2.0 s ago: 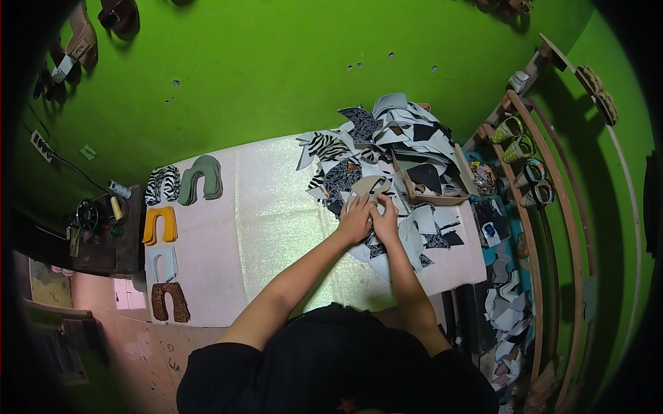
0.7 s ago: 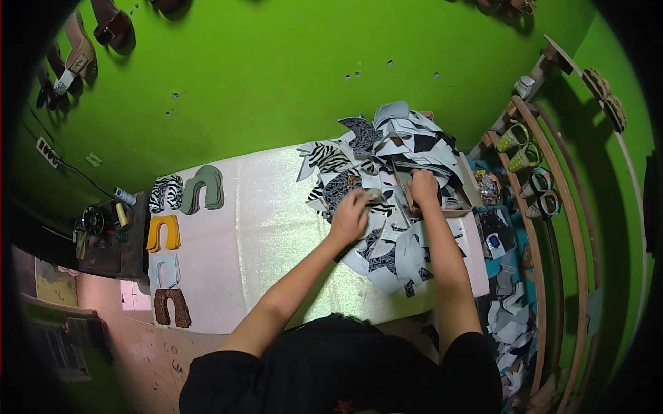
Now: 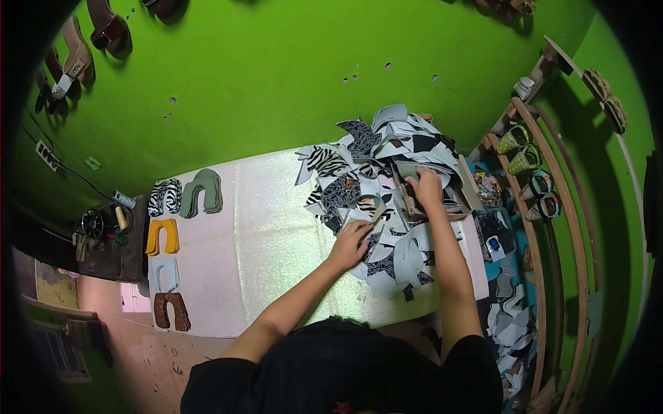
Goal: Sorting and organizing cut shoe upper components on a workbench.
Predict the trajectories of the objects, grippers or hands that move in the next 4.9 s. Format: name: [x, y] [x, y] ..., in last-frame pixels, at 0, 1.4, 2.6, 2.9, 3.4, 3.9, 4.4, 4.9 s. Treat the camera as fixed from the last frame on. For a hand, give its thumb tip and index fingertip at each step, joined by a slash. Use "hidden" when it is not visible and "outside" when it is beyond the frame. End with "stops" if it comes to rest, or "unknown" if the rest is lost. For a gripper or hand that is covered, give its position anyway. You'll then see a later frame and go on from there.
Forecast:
green U-shaped shoe uppers: [411, 170] [304, 205] [317, 215] [317, 215] [317, 215] [317, 215] [336, 205] [318, 235]
beige U-shaped shoe upper: [371, 212] [361, 212] [357, 215] [357, 215] [356, 214] [354, 206] [346, 226] [346, 226]
left hand: [367, 242]/[371, 226] [314, 209]/[309, 212] [344, 236]/[345, 211] [343, 236]/[345, 213] [351, 240]/[350, 218] [353, 237]/[349, 215] [335, 210]/[333, 195] [300, 222]/[310, 213]
right hand: [408, 179]/[417, 174] [386, 197]/[392, 185] [360, 228]/[359, 225] [360, 230]/[357, 223] [359, 230]/[358, 224] [355, 226]/[357, 221] [350, 215]/[352, 206] [323, 223]/[329, 225]

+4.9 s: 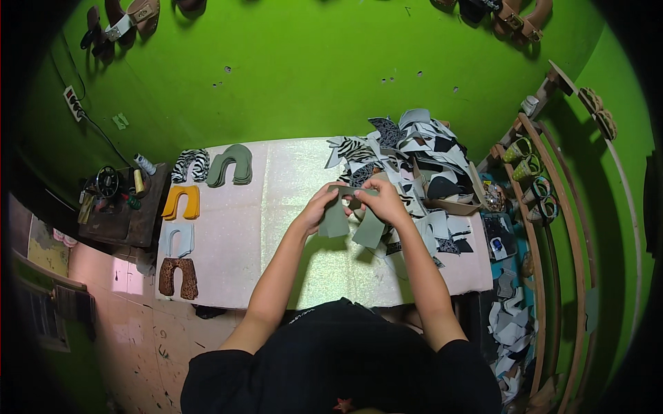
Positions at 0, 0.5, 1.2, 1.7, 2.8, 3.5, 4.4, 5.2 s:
green U-shaped shoe uppers: [349, 207] [309, 229] [255, 245] [240, 241] [233, 236] [232, 240] [237, 208] [236, 162]
left hand: [337, 190]/[345, 185] [304, 217]/[314, 214] [255, 232]/[263, 229] [241, 234]/[254, 226] [225, 235]/[232, 238] [223, 226]/[232, 234] [227, 214]/[233, 204] [221, 177]/[220, 166]
right hand: [358, 193]/[362, 196] [319, 222]/[322, 227] [275, 231]/[272, 246] [257, 240]/[253, 244] [246, 239]/[245, 234] [248, 241]/[243, 239] [252, 206]/[252, 210] [252, 166]/[259, 154]

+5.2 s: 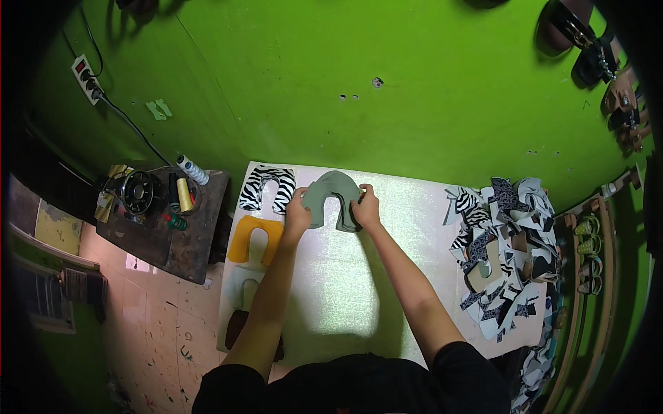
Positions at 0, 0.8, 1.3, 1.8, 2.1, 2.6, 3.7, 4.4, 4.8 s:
beige U-shaped shoe upper: [488, 273] [488, 273] [488, 273] [486, 275] [485, 274] [490, 272] [472, 279] [474, 277] [468, 275]
left hand: [308, 208]/[307, 193] [345, 233]/[336, 213] [409, 292]/[405, 280] [449, 301]/[449, 289] [455, 291]/[463, 273] [470, 282]/[480, 269] [444, 294]/[456, 274] [453, 292]/[459, 280] [446, 295]/[454, 281]
right hand: [352, 201]/[362, 187] [358, 243]/[364, 227] [453, 288]/[460, 276] [478, 285]/[480, 270] [472, 287]/[479, 272] [474, 286]/[484, 273] [478, 290]/[480, 272] [484, 268]/[491, 255] [479, 271]/[487, 259]

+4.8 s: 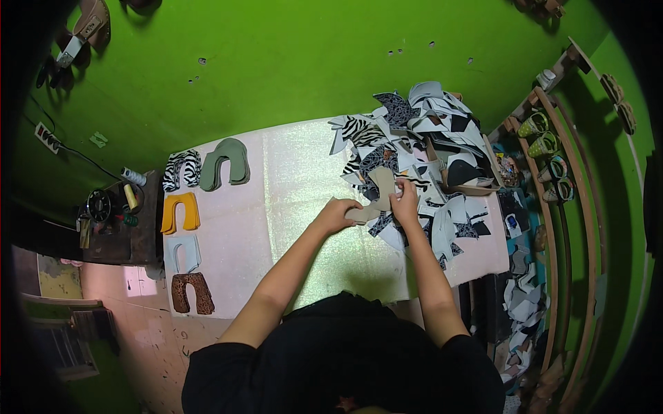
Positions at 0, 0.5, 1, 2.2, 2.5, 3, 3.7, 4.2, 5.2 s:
green U-shaped shoe upper: hidden hidden [370, 186] [237, 233] [240, 208] [226, 157] stops
left hand: [355, 225]/[361, 209] [360, 215]/[362, 204] [363, 181]/[362, 177] [223, 225]/[226, 221] [226, 230]/[236, 224] [214, 175]/[217, 172] [213, 186]/[208, 178] [236, 201]/[225, 183] [371, 234]/[374, 217]
right hand: [392, 194]/[398, 180] [392, 204]/[398, 192] [381, 215]/[398, 197] [251, 228]/[248, 231] [252, 204]/[249, 208] [246, 157]/[250, 151] [242, 167]/[243, 157] [270, 204]/[268, 193] [428, 183]/[430, 173]

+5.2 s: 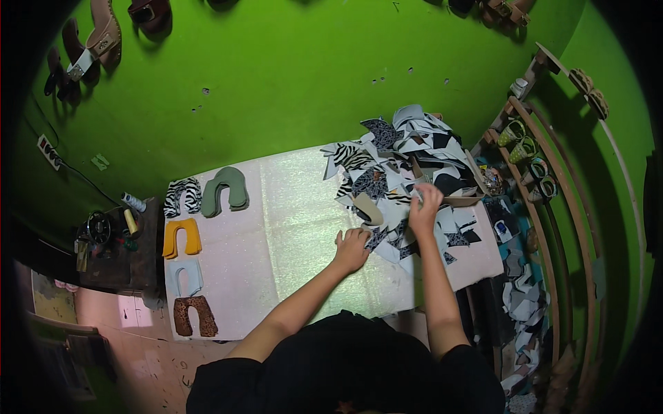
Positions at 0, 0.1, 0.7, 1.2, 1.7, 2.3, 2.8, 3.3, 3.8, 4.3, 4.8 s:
bunch of beige shoe uppers: hidden hidden hidden hidden [437, 155] [383, 199] [367, 208] [366, 207] [365, 208] [367, 212] [372, 211]
left hand: [367, 251]/[369, 234] [368, 248]/[369, 232] [369, 247]/[367, 231] [366, 247]/[363, 229] [362, 240]/[357, 222] [353, 226]/[345, 215] [364, 228]/[359, 217] [371, 245]/[368, 224] [361, 240]/[358, 225] [344, 223]/[340, 222] [343, 209]/[343, 209]
right hand: [417, 198]/[417, 188] [433, 178]/[431, 171] [434, 181]/[434, 172] [435, 176]/[432, 168] [449, 148]/[446, 135] [408, 171]/[409, 165] [417, 171]/[416, 169] [428, 180]/[431, 176] [441, 141]/[441, 138] [402, 170]/[403, 170] [435, 182]/[432, 174]

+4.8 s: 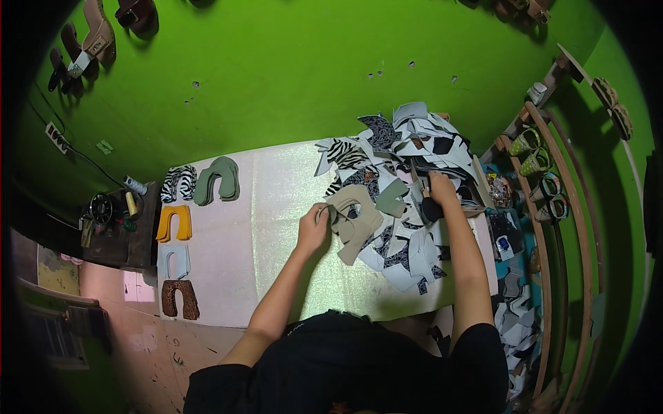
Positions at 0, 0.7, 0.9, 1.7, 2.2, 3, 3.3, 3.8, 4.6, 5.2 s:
bunch of beige shoe uppers: [354, 214] [354, 215] [353, 216] [355, 220] [349, 241] stops
bunch of beige shoe uppers: hidden hidden [436, 166] [390, 154] [367, 192] [361, 193] [354, 197] [359, 200] stops
green U-shaped shoe uppers: hidden hidden [424, 165] [378, 191] [346, 220] [300, 227] [289, 232] [288, 236] [251, 256] [242, 254]
left hand: [326, 210]/[327, 209] [329, 206]/[332, 192] [331, 212]/[334, 201] [332, 216]/[335, 205] [327, 228]/[330, 214] [299, 213]/[302, 205] [286, 219]/[290, 204] [285, 251]/[288, 231] [250, 241]/[260, 228] [230, 253]/[229, 253]
right hand: [433, 186]/[431, 178] [432, 175]/[433, 174] [438, 174]/[441, 164] [407, 134]/[400, 147] [390, 196]/[391, 191] [370, 199]/[372, 191] [352, 205]/[352, 185] [302, 215]/[298, 213] [278, 242]/[284, 225] [263, 248]/[260, 246]

